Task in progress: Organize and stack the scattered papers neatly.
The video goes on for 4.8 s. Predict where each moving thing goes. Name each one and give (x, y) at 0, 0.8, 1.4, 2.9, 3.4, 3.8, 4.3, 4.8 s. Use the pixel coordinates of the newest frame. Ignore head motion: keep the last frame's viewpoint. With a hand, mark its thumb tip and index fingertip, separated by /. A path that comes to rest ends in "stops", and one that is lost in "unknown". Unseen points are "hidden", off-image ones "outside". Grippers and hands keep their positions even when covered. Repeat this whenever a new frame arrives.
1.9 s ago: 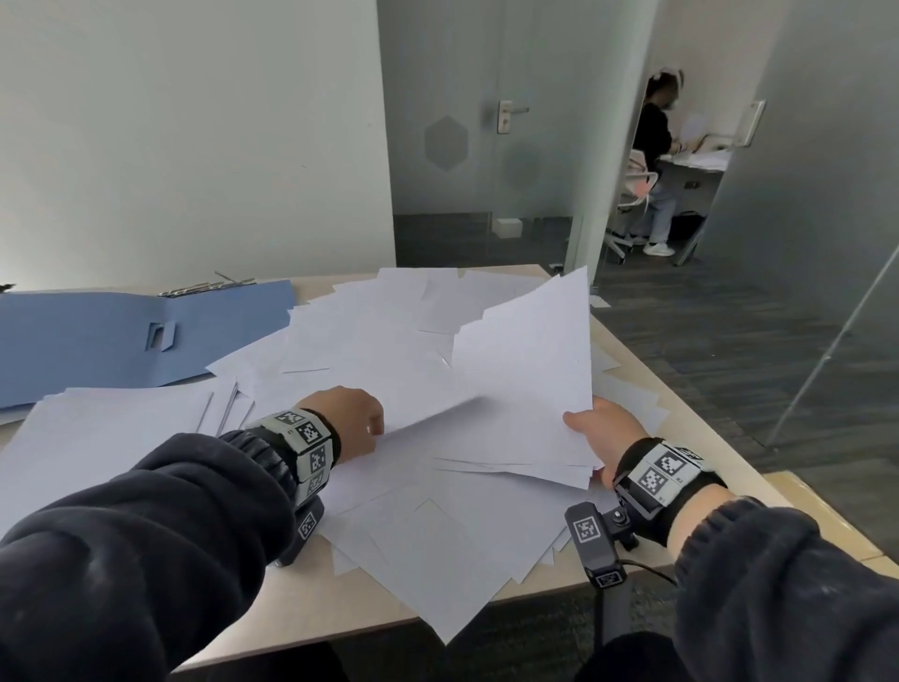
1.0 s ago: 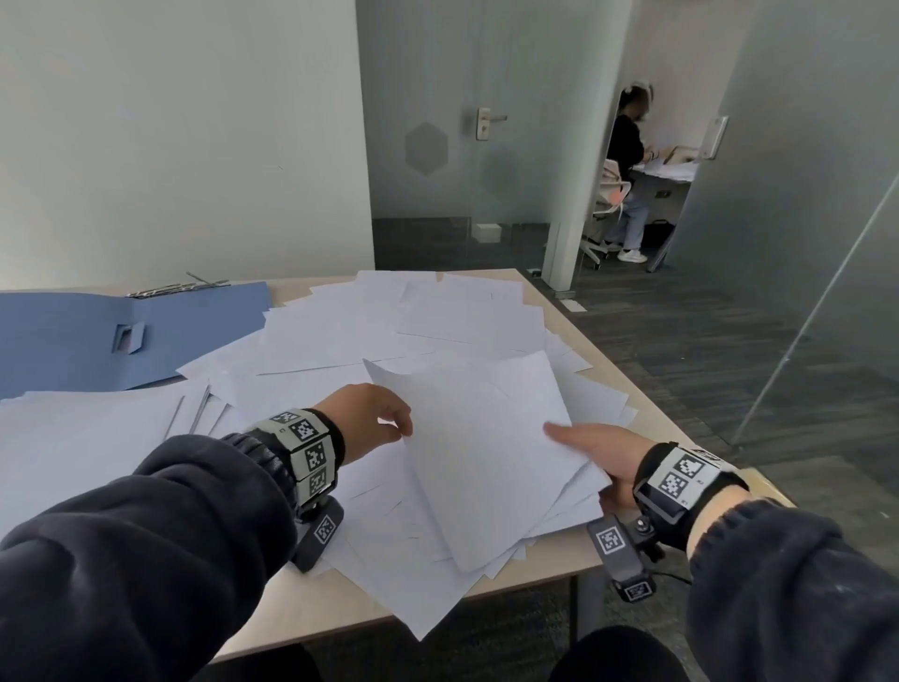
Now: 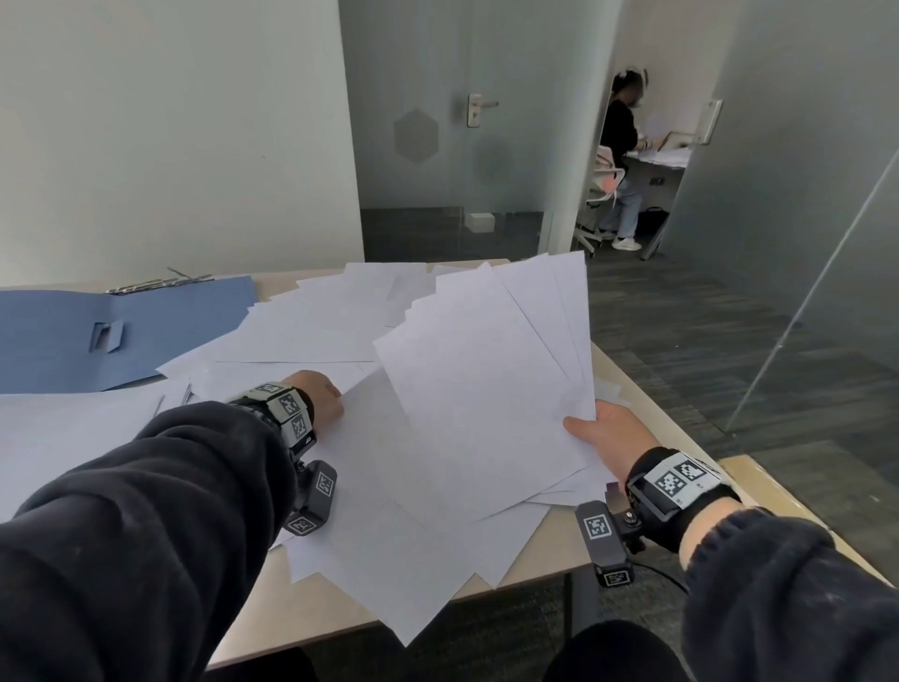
stack of white paper sheets: (492, 382) (452, 423) (546, 361) (456, 434) (422, 474) (431, 425) (434, 338) (441, 357)
white paper sheet: (379, 450) (423, 431) hidden hidden hidden hidden hidden hidden
white paper sheet: hidden hidden (354, 442) (332, 474) hidden hidden hidden hidden
left hand: (335, 408)/(339, 406) (318, 372)/(324, 364) (350, 511)/(357, 419) (288, 407)/(267, 415) (340, 412)/(325, 395) (358, 401)/(312, 386) (362, 350)/(363, 322) (390, 349)/(379, 319)
right hand: (561, 420)/(556, 414) (528, 433)/(519, 425) (593, 400)/(583, 385) (532, 451)/(517, 438) (490, 464)/(486, 455) (516, 445)/(502, 429) (503, 380)/(497, 360) (499, 353)/(500, 338)

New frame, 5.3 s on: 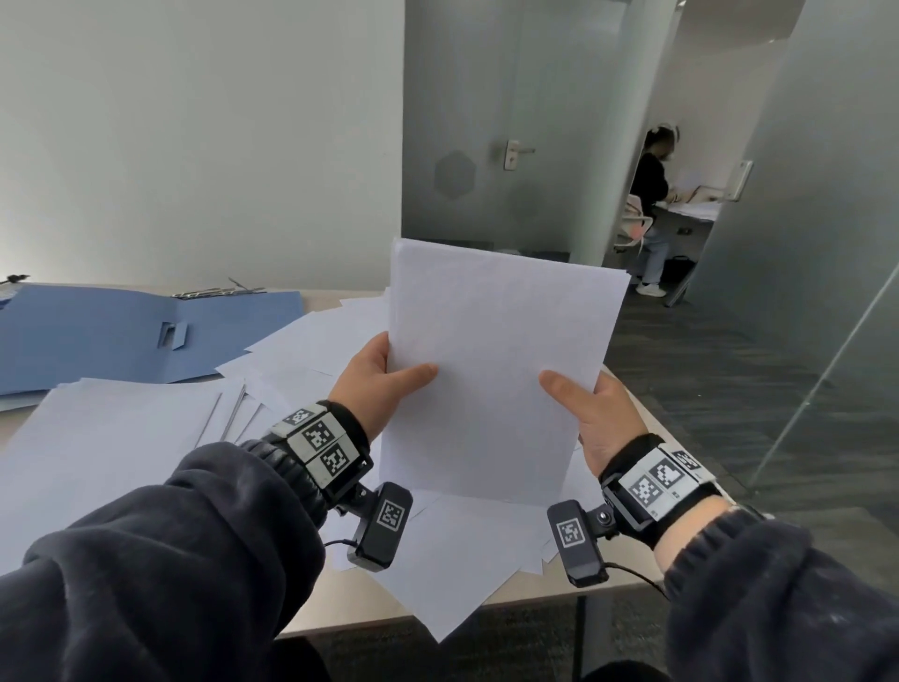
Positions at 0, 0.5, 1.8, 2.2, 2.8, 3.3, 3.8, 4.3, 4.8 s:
stack of white paper sheets: (494, 374) (485, 376) (55, 469) stops
bundle of white paper sheets: hidden hidden hidden (435, 532) (451, 535) (438, 498) (397, 453) (397, 483) (398, 517)
left hand: (437, 367)/(425, 338) (414, 419)/(423, 403) (32, 468)/(16, 430) (294, 426)/(297, 420) (403, 580)/(424, 466) (405, 514)/(398, 480) (334, 394)/(314, 400) (316, 402)/(333, 454) (337, 467)/(334, 462)
right hand: (543, 374)/(539, 361) (521, 396)/(521, 387) (366, 422)/(352, 431) (419, 441)/(418, 435) (499, 544)/(484, 455) (479, 551)/(448, 444) (464, 478)/(449, 426) (417, 507)/(423, 464) (402, 511)/(389, 454)

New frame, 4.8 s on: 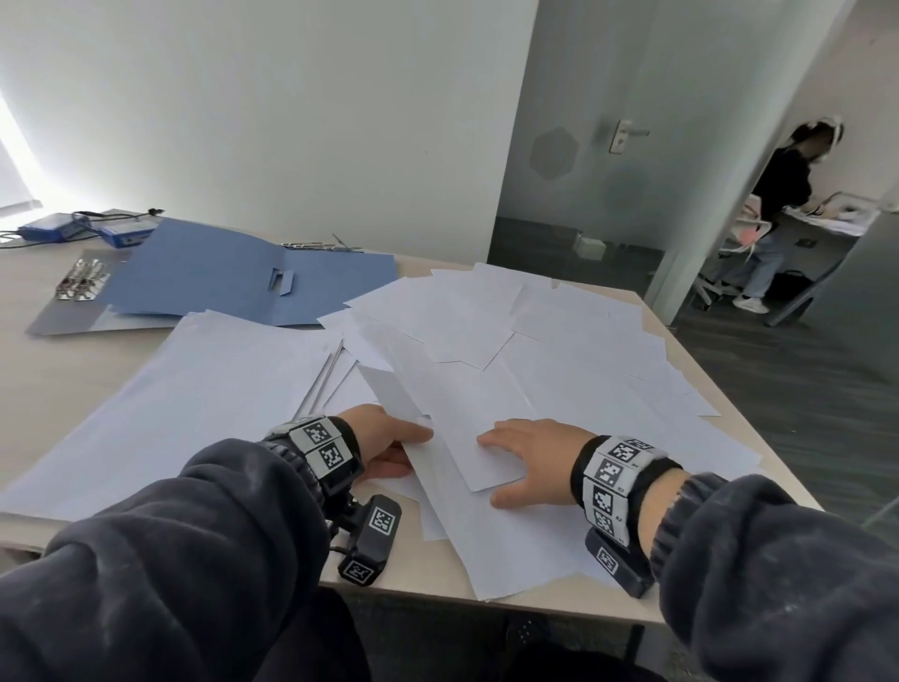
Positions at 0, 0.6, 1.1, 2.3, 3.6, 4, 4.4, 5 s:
bundle of white paper sheets: (485, 499) (491, 489) (485, 477) (472, 407) (417, 442) (430, 400) (450, 336) (470, 323)
left hand: (430, 437)/(425, 431) (427, 449)/(424, 442) (408, 435)/(406, 437) (348, 360)/(360, 356) (375, 396)/(367, 410) (378, 359)/(389, 357) (391, 292)/(402, 293) (410, 293)/(418, 295)
right hand: (491, 495)/(479, 434) (542, 436)/(535, 443) (549, 446)/(565, 463) (598, 379)/(585, 381) (491, 468)/(481, 473) (489, 440)/(464, 423) (524, 373)/(503, 364) (535, 339)/(523, 340)

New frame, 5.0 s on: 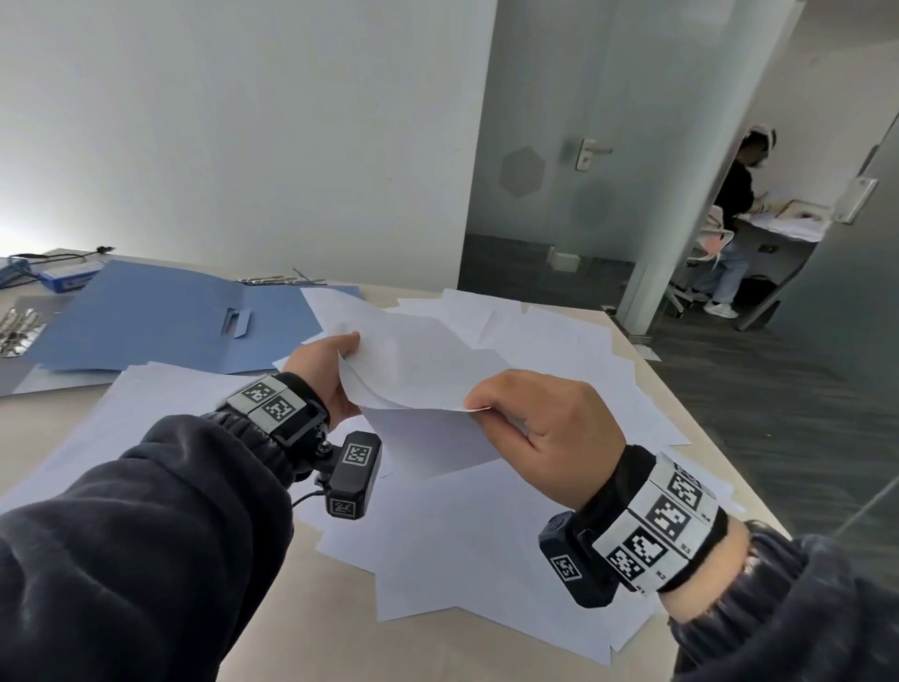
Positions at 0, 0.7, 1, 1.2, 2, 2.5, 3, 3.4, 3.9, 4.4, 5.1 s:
bundle of white paper sheets: (419, 380) (458, 445) (453, 492) (438, 491) (430, 370) (415, 404) (454, 394) (458, 389) (458, 394) (460, 394) (447, 394)
few loose white sheets: hidden hidden hidden hidden hidden hidden hidden hidden (519, 345) (523, 345) (549, 363)
left hand: (361, 342)/(371, 343) (357, 390)/(362, 406) (389, 426)/(386, 448) (383, 455)/(386, 448) (389, 354)/(383, 333) (370, 435)/(372, 428) (420, 422)/(426, 405) (434, 419)/(442, 387) (430, 419)/(442, 380) (431, 418)/(441, 378) (405, 423)/(421, 387)
right hand: (484, 401)/(471, 402) (566, 343)/(567, 339) (523, 389)/(529, 388) (494, 375)/(500, 379) (489, 366)/(488, 355) (539, 404)/(539, 401) (579, 418)/(583, 401) (567, 390)/(568, 372) (543, 384)/(545, 363) (550, 379)/(553, 373) (578, 388)/(586, 393)

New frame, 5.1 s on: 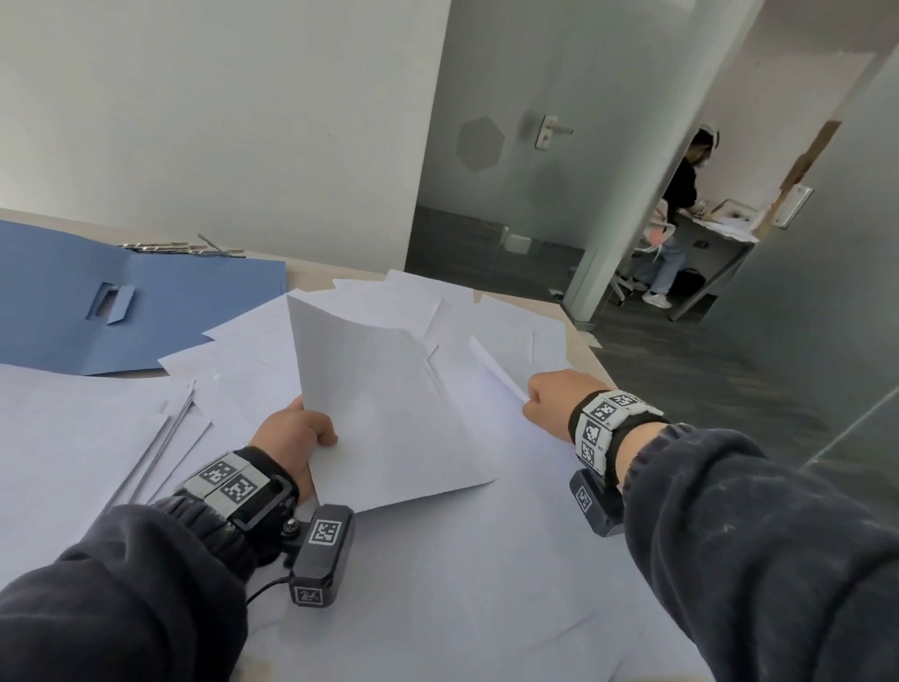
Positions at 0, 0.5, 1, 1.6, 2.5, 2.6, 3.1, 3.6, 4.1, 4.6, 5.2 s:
bundle of white paper sheets: (382, 411) (274, 460) (261, 456) (261, 452) (209, 440) (207, 443) (215, 445) (218, 445) (212, 440) (213, 438) (194, 457)
few loose white sheets: (503, 373) (448, 434) (430, 446) (423, 438) (310, 336) (303, 337) (304, 350) (303, 348) (301, 337) (323, 330) (221, 373)
left hand: (327, 449)/(350, 401) (179, 513)/(225, 446) (171, 520)/(219, 444) (167, 519)/(212, 442) (144, 494)/(160, 434) (140, 493)/(165, 430) (141, 496)/(166, 427) (143, 499)/(169, 425) (141, 498)/(168, 428) (143, 499)/(167, 429) (150, 425)/(161, 410)
right hand: (534, 402)/(543, 408) (476, 458)/(483, 461) (440, 471)/(459, 438) (464, 465)/(473, 475) (344, 367)/(348, 375) (328, 374)/(339, 384) (333, 410)/(336, 369) (344, 412)/(329, 366) (359, 394)/(334, 358) (383, 368)/(384, 368) (268, 449)/(276, 440)

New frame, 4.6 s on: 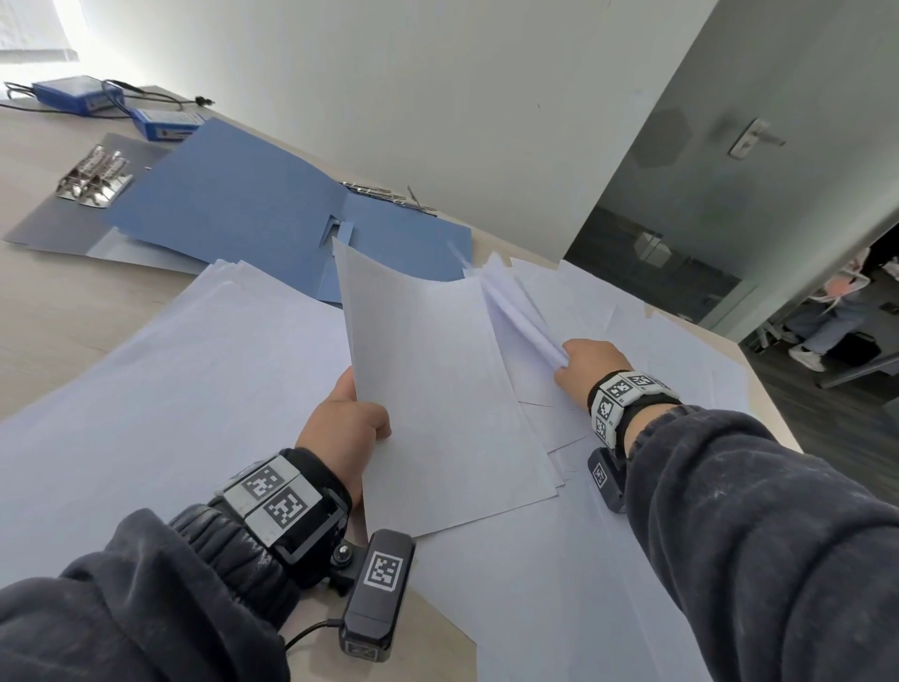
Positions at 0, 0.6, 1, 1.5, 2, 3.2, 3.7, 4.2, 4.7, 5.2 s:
bundle of white paper sheets: (433, 397) (414, 406) (439, 390) (508, 391) (498, 474) (578, 389) (252, 398) (248, 288) stops
few loose white sheets: (517, 312) (453, 337) hidden hidden hidden hidden hidden hidden hidden hidden
left hand: (381, 438)/(404, 377) (396, 371)/(399, 357) (404, 420)/(409, 372) (452, 397)/(458, 366) (485, 468)/(478, 444) (523, 408)/(529, 382) (160, 358)/(143, 336) (251, 344)/(223, 283) (554, 474)/(545, 393) (575, 493)/(571, 395)
right hand: (569, 368)/(571, 369) (484, 425)/(484, 416) (454, 473)/(448, 431) (605, 424)/(612, 406) (586, 486)/(568, 469) (665, 451)/(657, 431) (613, 446)/(591, 450) (613, 450)/(591, 454) (710, 451)/(691, 450) (703, 470)/(688, 470)

